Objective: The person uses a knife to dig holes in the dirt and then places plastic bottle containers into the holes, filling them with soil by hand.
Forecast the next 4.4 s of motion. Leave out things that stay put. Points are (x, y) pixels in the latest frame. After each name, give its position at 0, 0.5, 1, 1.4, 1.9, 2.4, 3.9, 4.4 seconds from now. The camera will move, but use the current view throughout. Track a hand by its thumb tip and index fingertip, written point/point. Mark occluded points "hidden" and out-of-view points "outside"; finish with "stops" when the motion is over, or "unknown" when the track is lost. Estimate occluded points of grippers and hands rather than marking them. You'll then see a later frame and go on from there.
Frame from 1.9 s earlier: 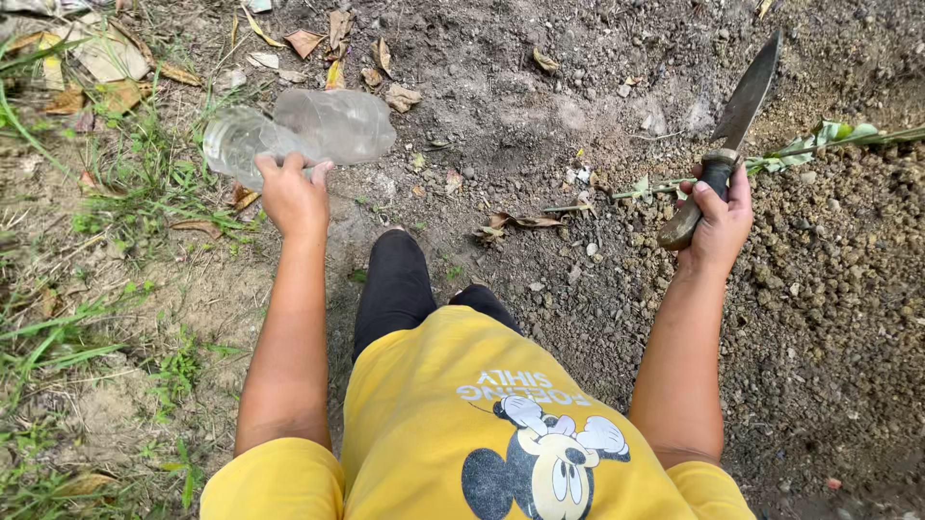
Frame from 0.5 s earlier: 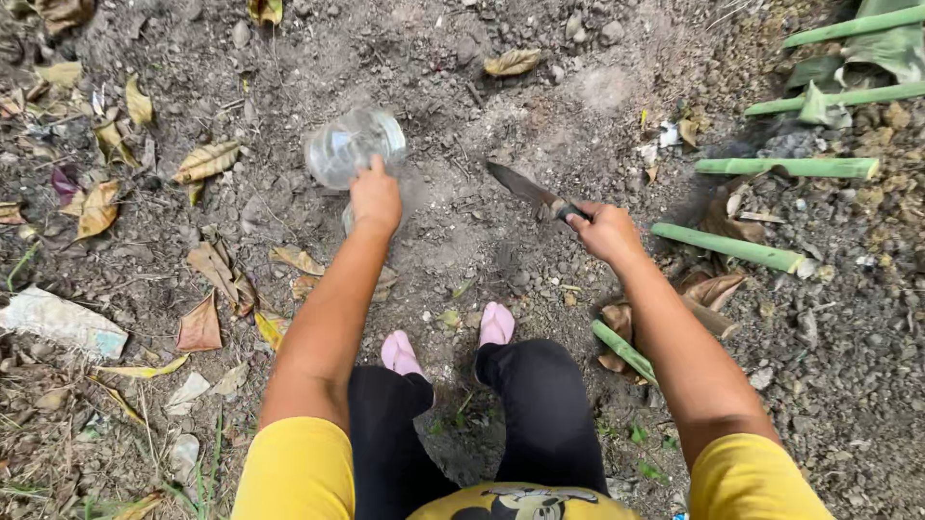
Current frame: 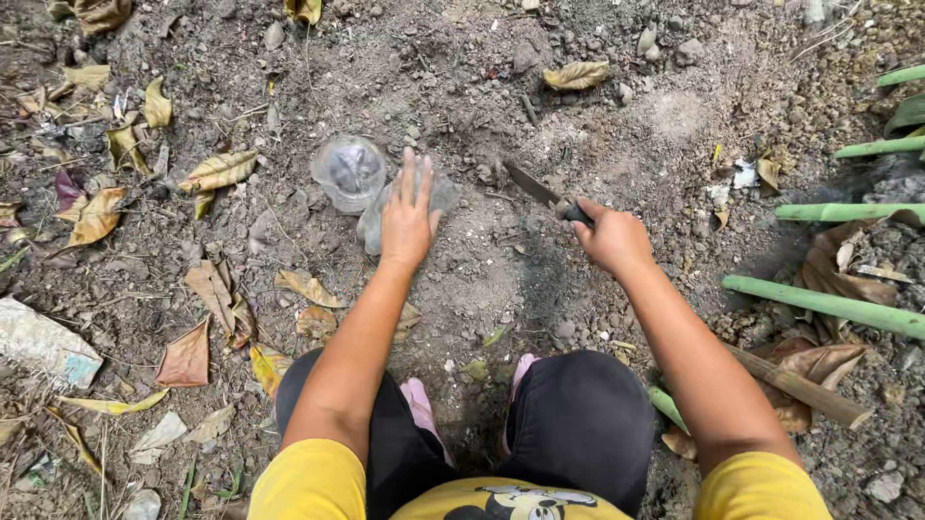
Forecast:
large knife with black handle: (549, 198) (533, 159) (568, 200) (543, 171) (501, 177) (531, 169) (490, 175) (466, 183)
clear cut plastic bottle: (410, 209) (431, 183) (446, 185) (417, 202) (422, 195) (416, 203) (403, 213) (403, 200)
left hand: (436, 211)/(422, 157) (433, 229)/(398, 168) (436, 233)/(417, 162) (427, 244)/(381, 186) (425, 232)/(381, 173) (421, 246)/(373, 194) (423, 250)/(362, 215) (433, 225)/(371, 211)
right hand: (574, 225)/(579, 200) (546, 199)/(555, 168) (576, 236)/(588, 218) (578, 209)/(580, 177) (523, 206)/(524, 175) (544, 210)/(555, 180) (519, 190)/(507, 165) (521, 210)/(508, 168)

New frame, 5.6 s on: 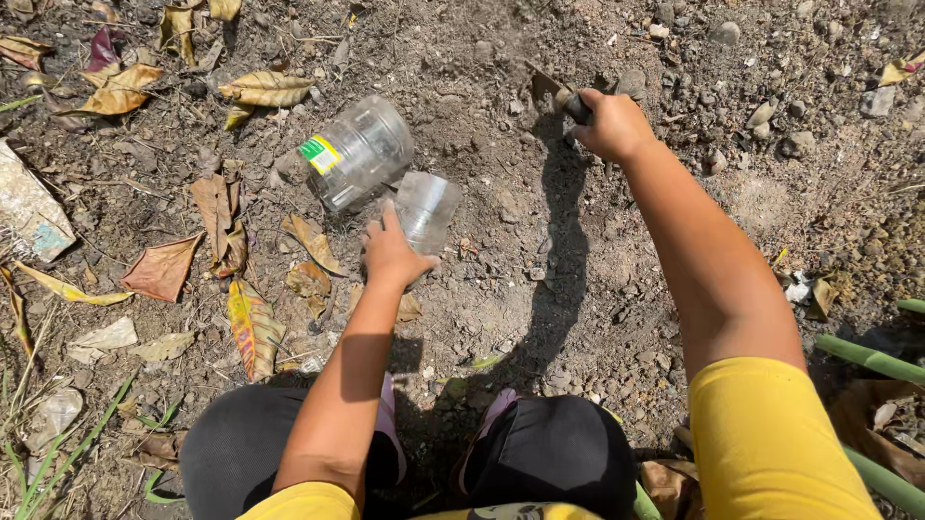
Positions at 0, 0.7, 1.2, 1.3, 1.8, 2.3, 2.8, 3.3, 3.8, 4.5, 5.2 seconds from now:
large knife with black handle: (559, 95) (532, 184) (502, 248) (508, 235) (551, 247) (773, 287) (671, 300) (725, 253) (690, 274) (624, 257) (659, 229)
clear cut plastic bottle: (423, 212) (429, 206) (441, 222) (441, 210) stops
clear plastic jar with green and yellow label: (356, 152) (356, 152) (356, 152) (356, 152) (357, 167) (659, 201) (585, 225) (581, 186) (604, 198) (593, 195) (613, 190)
left hand: (436, 261)/(387, 199) (438, 243)/(396, 192) (458, 246)/(407, 193) (429, 249)/(395, 206) (336, 166)/(332, 169) (619, 252)/(621, 230) (587, 249)/(609, 169) (550, 193)/(567, 151) (554, 220)/(590, 152) (555, 220)/(589, 156) (585, 223)/(578, 154)
right hand: (577, 135)/(580, 102) (569, 214)/(555, 180) (569, 283)/(538, 237) (573, 279)/(553, 237) (609, 301)/(612, 249) (752, 360)/(785, 346) (657, 334)/(686, 318) (698, 303)/(725, 287) (694, 335)/(720, 310) (610, 309)/(633, 293) (670, 272)/(682, 254)

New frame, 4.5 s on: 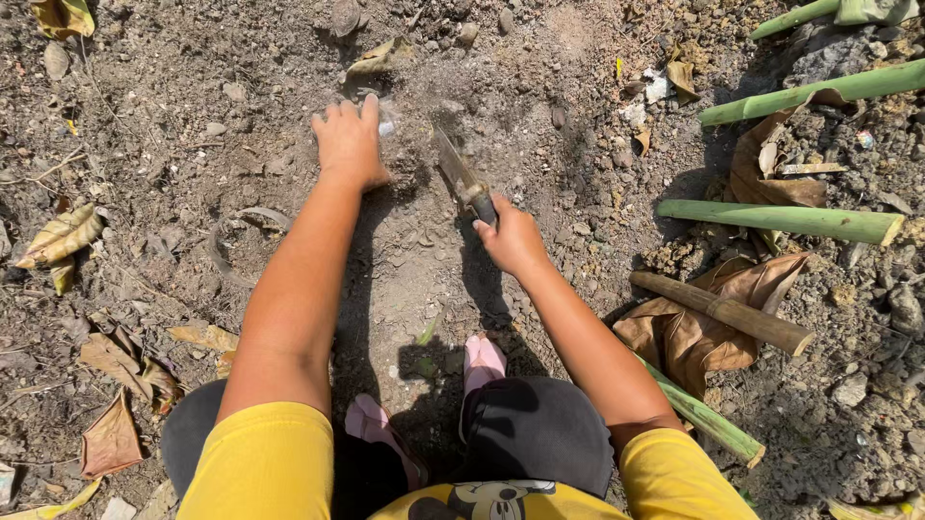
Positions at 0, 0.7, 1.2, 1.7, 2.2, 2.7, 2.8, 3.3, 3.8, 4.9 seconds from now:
large knife with black handle: (462, 173) (471, 130) (491, 85) (532, 124) (488, 151) (466, 139) (449, 149) (440, 22) (426, 74) (409, 69)
clear cut plastic bottle: (253, 241) (253, 241) (253, 241) (253, 241) (253, 241) (253, 241) (253, 241) (253, 241) (253, 241) (271, 246)
clear plastic jar with green and yellow label: (384, 142) (390, 126) (374, 133) (381, 124) (399, 125) (356, 143) (347, 150) (327, 112) (331, 145) (351, 158)
left hand: (386, 181)/(369, 104) (408, 167)/(354, 110) (413, 165)/(336, 132) (392, 175)/(355, 111) (405, 178)/(361, 102) (401, 176)/(327, 133) (401, 174)/(322, 140) (379, 146)/(304, 118) (378, 173)/(301, 136) (235, 259)/(230, 259)
right hand: (479, 227)/(493, 199) (504, 161)/(506, 138) (563, 146)/(557, 84) (542, 175)/(554, 154) (498, 189)/(502, 157) (533, 185)/(525, 135) (522, 200)/(507, 141) (471, 72)/(476, 46) (482, 93)/(465, 64) (407, 130)/(426, 132)

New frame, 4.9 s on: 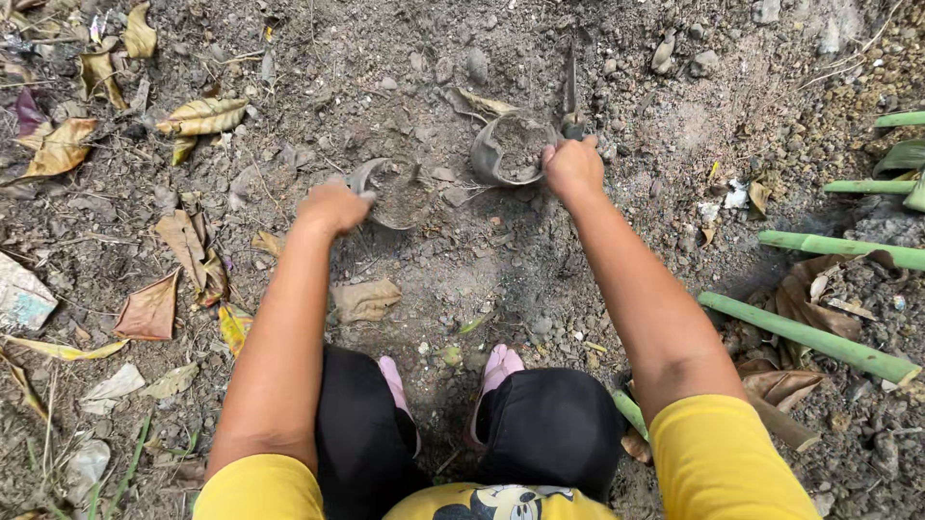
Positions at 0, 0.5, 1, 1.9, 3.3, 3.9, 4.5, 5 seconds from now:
large knife with black handle: (571, 98) (694, 239) outside outside outside outside outside outside
clear cut plastic bottle: (389, 194) (442, 232) outside outside outside outside outside outside
clear plastic jar with green and yellow label: (513, 150) (597, 253) outside outside outside outside outside outside
left hand: (357, 192)/(348, 190) (433, 291)/(413, 269) outside outside outside outside outside outside
right hand: (546, 145)/(556, 152) (648, 280)/(639, 288) outside outside outside outside outside outside

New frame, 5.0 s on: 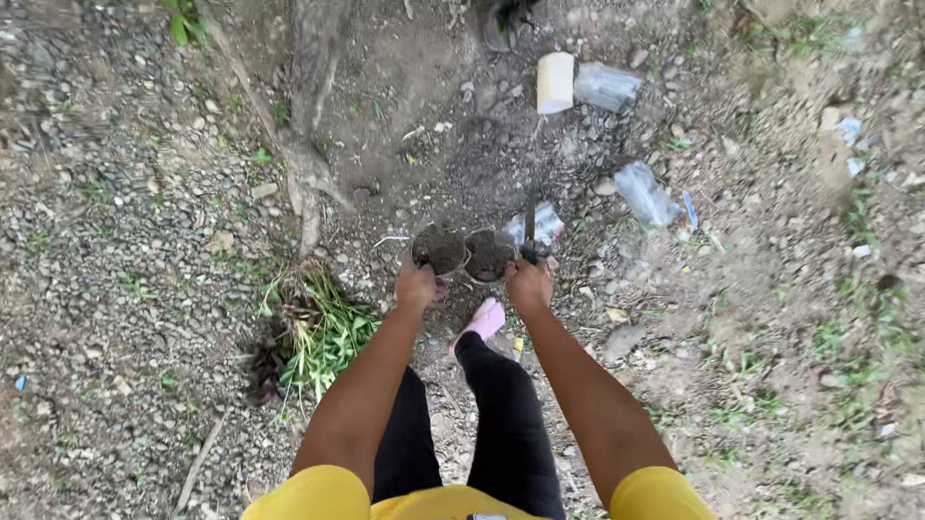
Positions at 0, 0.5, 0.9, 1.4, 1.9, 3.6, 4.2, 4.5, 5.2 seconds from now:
large knife with black handle: (529, 227) (577, 174) (568, 158) (547, 149) (568, 156) (566, 182) (566, 182) (572, 180) (593, 177)
clear cut plastic bottle: (439, 250) (460, 194) (465, 184) (472, 178) (496, 153) (462, 143) (494, 158) (501, 175) (547, 171)
clear plastic jar with green and yellow label: (488, 256) (536, 206) (540, 168) (538, 165) (538, 165) (539, 137) (603, 149) (602, 141) (602, 141)
left hand: (433, 262)/(427, 246) (451, 193)/(445, 191) (466, 217)/(448, 172) (474, 178)/(467, 178) (475, 128)/(505, 155) (433, 145)/(465, 145) (466, 156)/(492, 160) (484, 184)/(494, 182) (538, 186)/(538, 170)
right hand: (511, 259)/(514, 259) (559, 201)/(570, 205) (553, 178)/(559, 183) (535, 197)/(534, 176) (559, 191)/(565, 170) (542, 147)/(553, 118) (606, 157)/(636, 164) (557, 215)/(584, 205) (577, 222)/(583, 221)

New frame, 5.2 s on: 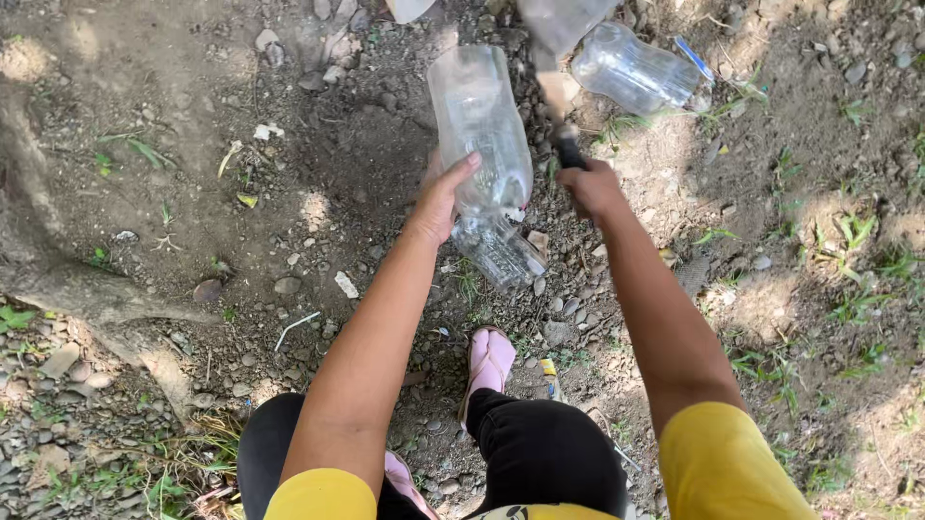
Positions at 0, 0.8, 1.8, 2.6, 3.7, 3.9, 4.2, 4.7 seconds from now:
large knife with black handle: (554, 104) (682, 103) outside outside outside outside outside outside
clear cut plastic bottle: (478, 130) (538, 156) outside outside outside outside outside outside
clear plastic jar with green and yellow label: (567, 17) (567, 17) outside outside hidden hidden outside outside
left hand: (477, 162)/(463, 135) (544, 194)/(514, 166) outside outside outside outside outside outside
right hand: (559, 185)/(565, 178) (604, 176)/(608, 162) outside outside outside outside outside outside

